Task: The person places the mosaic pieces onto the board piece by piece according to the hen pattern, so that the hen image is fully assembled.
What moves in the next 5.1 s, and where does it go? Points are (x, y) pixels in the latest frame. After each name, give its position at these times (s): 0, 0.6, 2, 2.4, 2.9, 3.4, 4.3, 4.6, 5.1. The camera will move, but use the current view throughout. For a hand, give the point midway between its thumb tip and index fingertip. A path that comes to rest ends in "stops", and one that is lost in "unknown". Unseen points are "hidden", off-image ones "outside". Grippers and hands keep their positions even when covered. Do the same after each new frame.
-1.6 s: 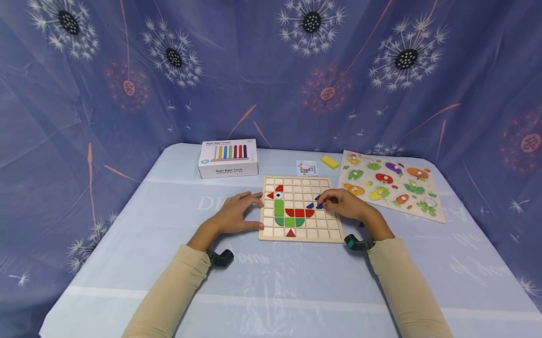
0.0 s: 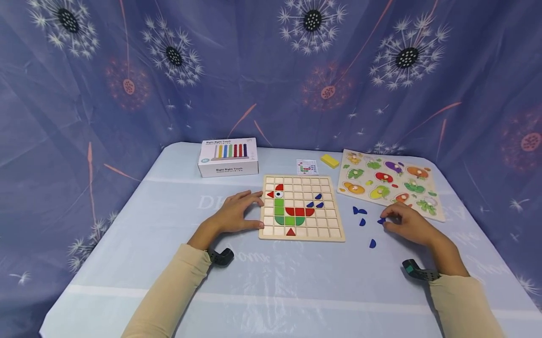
blue half-circle mosaic piece: (382, 221) (381, 219) (379, 216) (377, 217) (361, 212) (323, 211) stops
right hand: (387, 224) (387, 223) (385, 219) (383, 221) (366, 215) (327, 214) stops

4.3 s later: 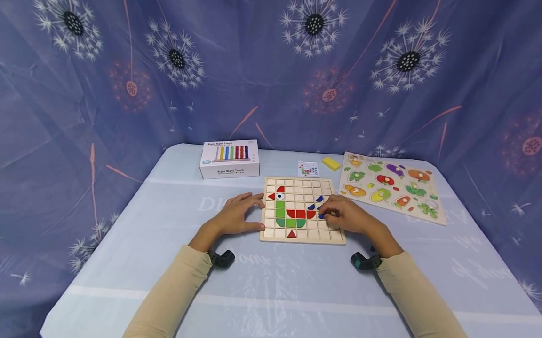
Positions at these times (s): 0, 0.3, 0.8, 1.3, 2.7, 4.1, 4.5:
right hand: (323, 218) (323, 219) (325, 217) (325, 218) (374, 227) (381, 225) (382, 226)

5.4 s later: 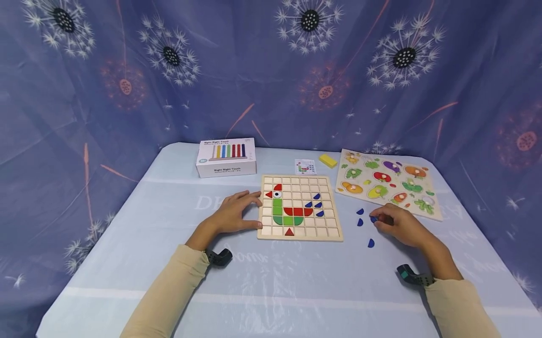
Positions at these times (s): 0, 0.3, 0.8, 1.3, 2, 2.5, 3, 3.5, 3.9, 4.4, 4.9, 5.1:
blue half-circle mosaic piece: (373, 219) (365, 214) (336, 198) (325, 196) stops
right hand: (375, 222) (367, 217) (337, 201) (327, 197) (327, 197) (327, 198) (328, 197) (327, 195) (326, 196) (329, 197) (329, 193) (325, 192)

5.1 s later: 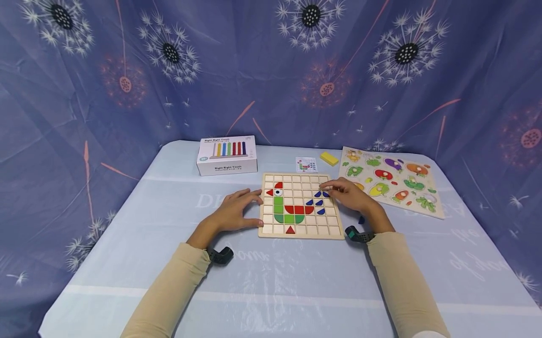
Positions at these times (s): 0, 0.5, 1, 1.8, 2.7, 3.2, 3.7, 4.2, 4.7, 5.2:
blue half-circle mosaic piece: hidden hidden hidden (360, 208) (360, 209) (360, 208) (358, 206) (337, 202) (328, 202) (328, 203)
right hand: (326, 190) (325, 194) (341, 191) (365, 212) (364, 210) (364, 210) (362, 208) (340, 204) (331, 204) (330, 203)

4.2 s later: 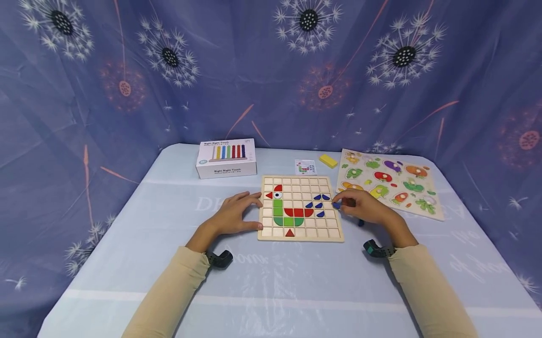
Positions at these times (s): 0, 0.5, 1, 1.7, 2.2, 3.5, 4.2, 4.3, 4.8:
right hand: (340, 206) (330, 206) (329, 206) (337, 206) (364, 222) (359, 223) (360, 222) (360, 222) (356, 219)

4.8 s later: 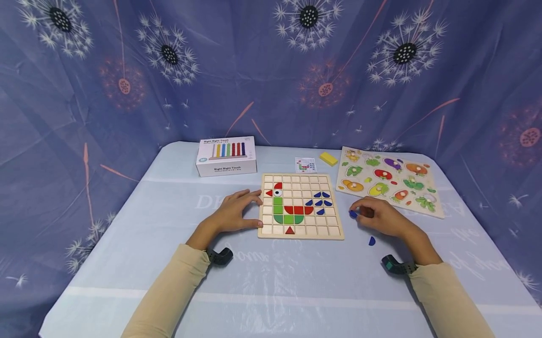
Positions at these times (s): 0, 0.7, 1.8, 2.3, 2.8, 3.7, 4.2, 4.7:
blue half-circle mosaic piece: (353, 214) (330, 211) stops
blue half-circle mosaic piece: (372, 241) (372, 241) (372, 241) (372, 241) (372, 241) (369, 234) (367, 233) (363, 228)
right hand: (356, 217) (332, 213) (331, 214) (350, 218) (373, 240) (369, 237) (369, 236) (366, 231)

